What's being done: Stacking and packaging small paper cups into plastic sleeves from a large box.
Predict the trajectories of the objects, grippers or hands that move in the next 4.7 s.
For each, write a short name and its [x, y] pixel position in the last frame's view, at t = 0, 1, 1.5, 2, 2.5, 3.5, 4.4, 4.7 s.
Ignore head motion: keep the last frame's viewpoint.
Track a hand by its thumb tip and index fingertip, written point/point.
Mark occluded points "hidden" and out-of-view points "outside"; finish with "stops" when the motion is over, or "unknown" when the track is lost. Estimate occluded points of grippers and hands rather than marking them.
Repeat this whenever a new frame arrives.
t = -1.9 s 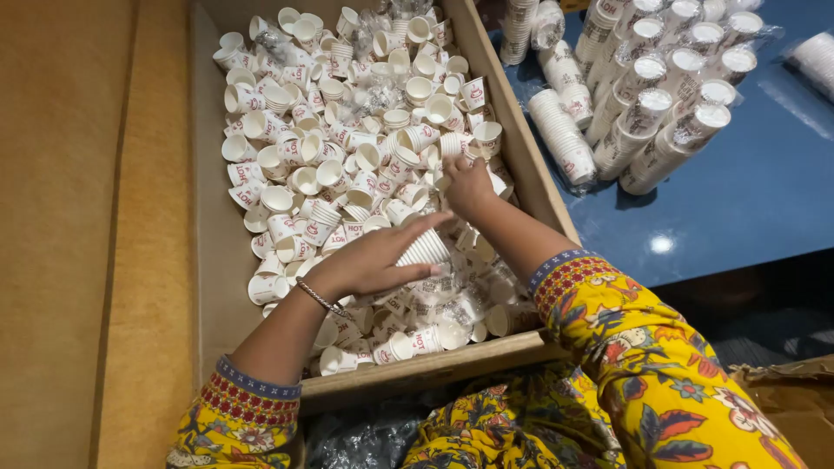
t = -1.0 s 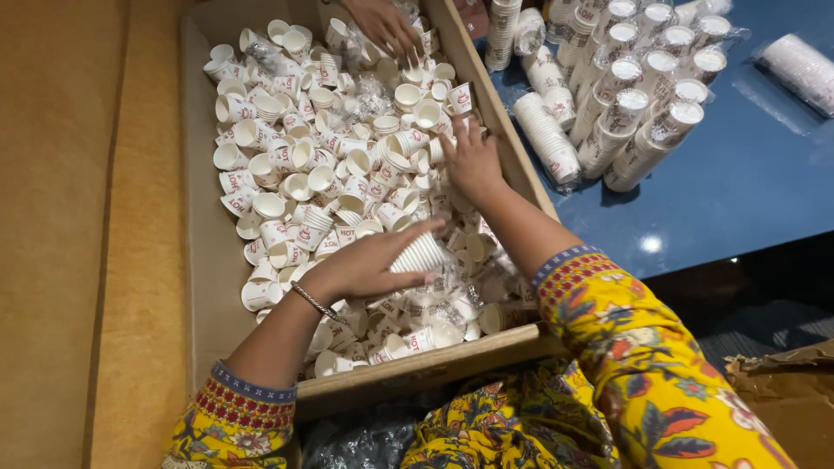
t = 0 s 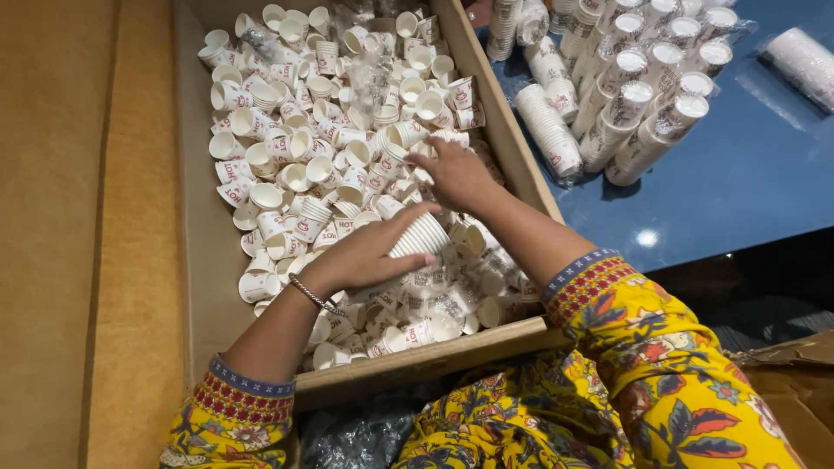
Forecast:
tall stack of white paper cups: [417, 240] [393, 212] [399, 216] [411, 252] [401, 225] [398, 227] [396, 222] [399, 218]
left hand: [434, 261]/[437, 208] [417, 226]/[382, 150] [416, 238]/[402, 162] [417, 275]/[433, 219] [413, 245]/[413, 187] [404, 256]/[417, 187] [405, 248]/[405, 178] [415, 248]/[404, 172]
right hand: [420, 182]/[408, 151] [395, 173]/[417, 196] [431, 172]/[390, 184] [429, 235]/[402, 210] [439, 219]/[439, 211] [407, 221]/[396, 204] [460, 190]/[449, 185] [411, 198]/[403, 207]

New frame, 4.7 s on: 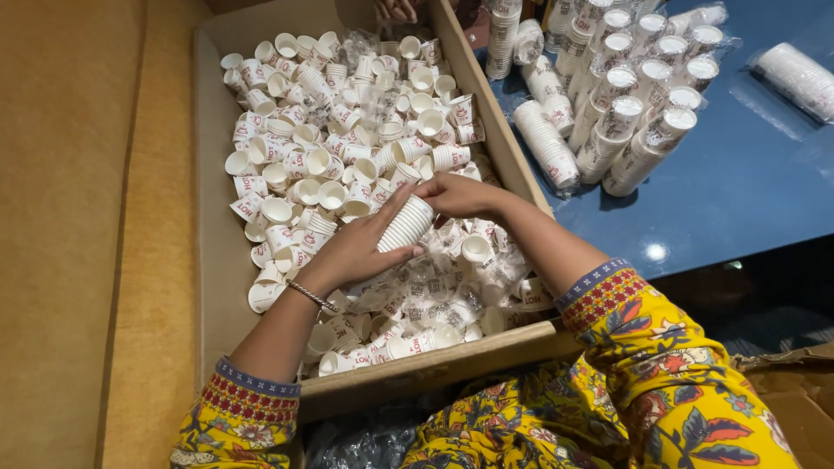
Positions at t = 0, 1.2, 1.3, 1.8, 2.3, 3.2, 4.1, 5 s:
tall stack of white paper cups: [404, 225] [650, 188] [634, 195] [638, 183] stops
clear plastic sleeve: hidden hidden hidden hidden [482, 393] [523, 233] [583, 203] [520, 203]
left hand: [419, 252]/[410, 181] [420, 413]/[425, 401] [438, 417]/[434, 410] [351, 452]/[358, 444] [420, 349]/[418, 320] [442, 169]/[451, 160] [467, 203]/[472, 183] [451, 196]/[456, 217]
right hand: [416, 207]/[408, 216] [660, 199]/[648, 165] [626, 202]/[644, 180] [649, 228]/[689, 203] [687, 235]/[721, 211] [613, 260]/[607, 251] [591, 199]/[607, 177] [573, 199]/[569, 198]

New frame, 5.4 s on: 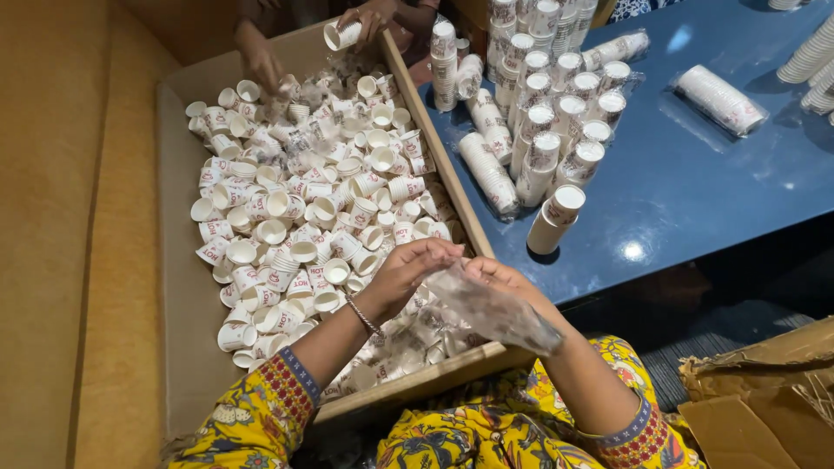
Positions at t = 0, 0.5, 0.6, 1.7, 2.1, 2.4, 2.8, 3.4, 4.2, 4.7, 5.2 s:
tall stack of white paper cups: [554, 220] [554, 220] [554, 220] [554, 220] [554, 220] [554, 220] [554, 220] [554, 220] [603, 227] [606, 266] [590, 310]
clear plastic sleeve: [493, 307] [523, 299] [535, 288] [681, 188] [677, 191] [655, 184] [640, 187] [615, 208] [661, 232] [618, 283] [586, 316]
left hand: [440, 258]/[449, 268] [455, 259]/[463, 255] [460, 244]/[468, 238] [581, 182]/[583, 176] [574, 190]/[577, 189] [564, 201]/[566, 200] [557, 207]/[562, 209] [554, 218]/[553, 221] [568, 208]/[572, 207] [579, 207]/[586, 208] [605, 233]/[613, 227]
right hand: [476, 273]/[465, 276] [492, 272]/[488, 268] [506, 265]/[502, 267] [616, 207]/[608, 206] [605, 224]/[605, 212] [605, 228]/[598, 213] [603, 228]/[596, 216] [596, 244]/[589, 223] [617, 226]/[610, 216] [625, 224]/[622, 223] [631, 206]/[617, 207]

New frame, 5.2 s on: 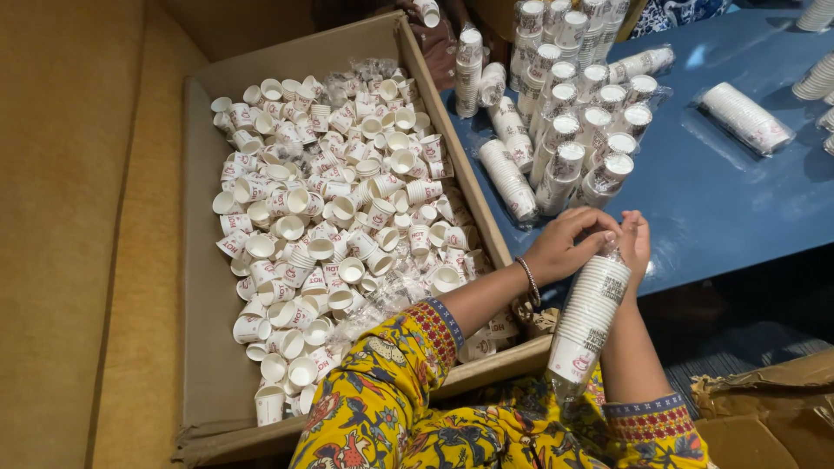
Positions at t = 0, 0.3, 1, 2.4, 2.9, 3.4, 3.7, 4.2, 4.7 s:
tall stack of white paper cups: [589, 317] [583, 311] [581, 301] [626, 275] [633, 265] [619, 275] [613, 271] [611, 265] [600, 284]
clear plastic sleeve: [586, 323] [582, 319] [580, 300] [638, 274] [643, 262] [627, 269] [620, 268] [613, 262] [600, 284]
left hand: [609, 240]/[617, 235] [598, 225]/[602, 217] [621, 265]/[609, 237] [608, 314]/[623, 269] [620, 300]/[636, 242] [637, 306]/[665, 257] [635, 293]/[628, 256] [633, 277]/[644, 226] [624, 262]/[616, 223]
right hand: [637, 214]/[623, 215] [639, 237]/[611, 223] [630, 221]/[637, 224] [672, 268]/[665, 248] [706, 254]/[698, 239] [671, 247]/[663, 246] [667, 246]/[650, 240] [648, 242]/[653, 235] [661, 238]/[638, 250]

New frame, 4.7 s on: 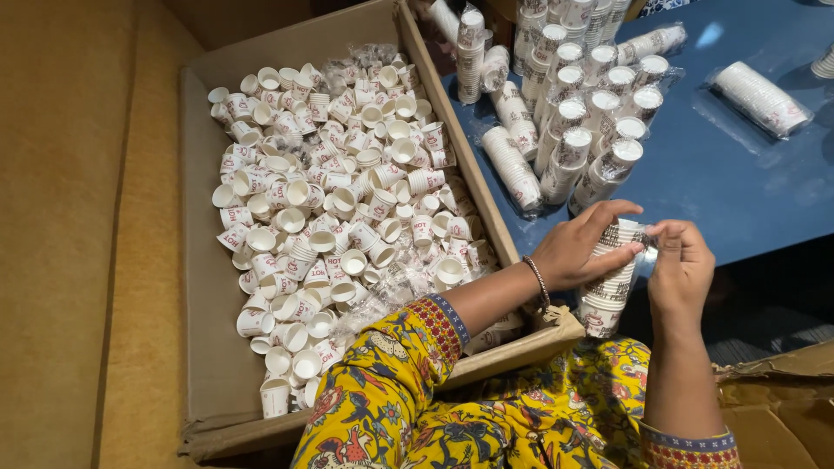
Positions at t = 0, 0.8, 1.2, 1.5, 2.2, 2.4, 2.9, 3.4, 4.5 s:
tall stack of white paper cups: [611, 276] [621, 284] [647, 278] [703, 257] [631, 187] [623, 193] stops
clear plastic sleeve: [611, 276] [621, 286] [649, 281] [706, 258] [631, 187] [623, 193] stops
short stack of white paper cups: hidden hidden hidden hidden hidden hidden hidden [290, 309] [321, 302]
left hand: [635, 251]/[627, 211] [630, 241]/[624, 234] [623, 216]/[624, 237] [612, 217]/[622, 229] [515, 307]/[525, 287] [320, 299]/[313, 271] [297, 356]/[299, 333] [302, 315]/[291, 302] [323, 326]/[320, 280]
right hand: [674, 226]/[649, 238] [663, 232]/[641, 221] [594, 271]/[641, 229] [645, 254]/[694, 227] [589, 227]/[667, 185] [596, 255]/[647, 231] [352, 340]/[330, 340] [379, 359]/[340, 345] [342, 319]/[346, 295]

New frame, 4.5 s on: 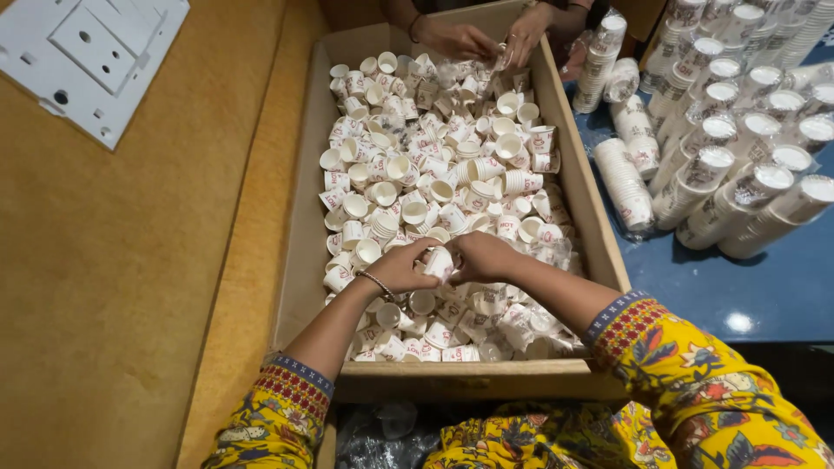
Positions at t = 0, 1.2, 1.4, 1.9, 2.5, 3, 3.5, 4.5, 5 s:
short stack of white paper cups: [437, 263] [421, 242] [420, 244] [422, 244] [426, 246] [425, 248] [421, 237] stops
left hand: [436, 284]/[438, 243] [440, 256]/[430, 219] [440, 258]/[431, 225] [442, 259]/[435, 228] [443, 264]/[435, 230] [441, 266]/[431, 230] [445, 254]/[431, 207] [443, 259]/[424, 232] [443, 255]/[421, 216]
right hand: [453, 283]/[459, 263] [445, 352]/[411, 314] [460, 311]/[434, 286] [510, 262]/[501, 258] [500, 278]/[479, 262] [480, 245]/[479, 215] [431, 234]/[419, 215] [482, 251]/[466, 229] [452, 223]/[454, 182]

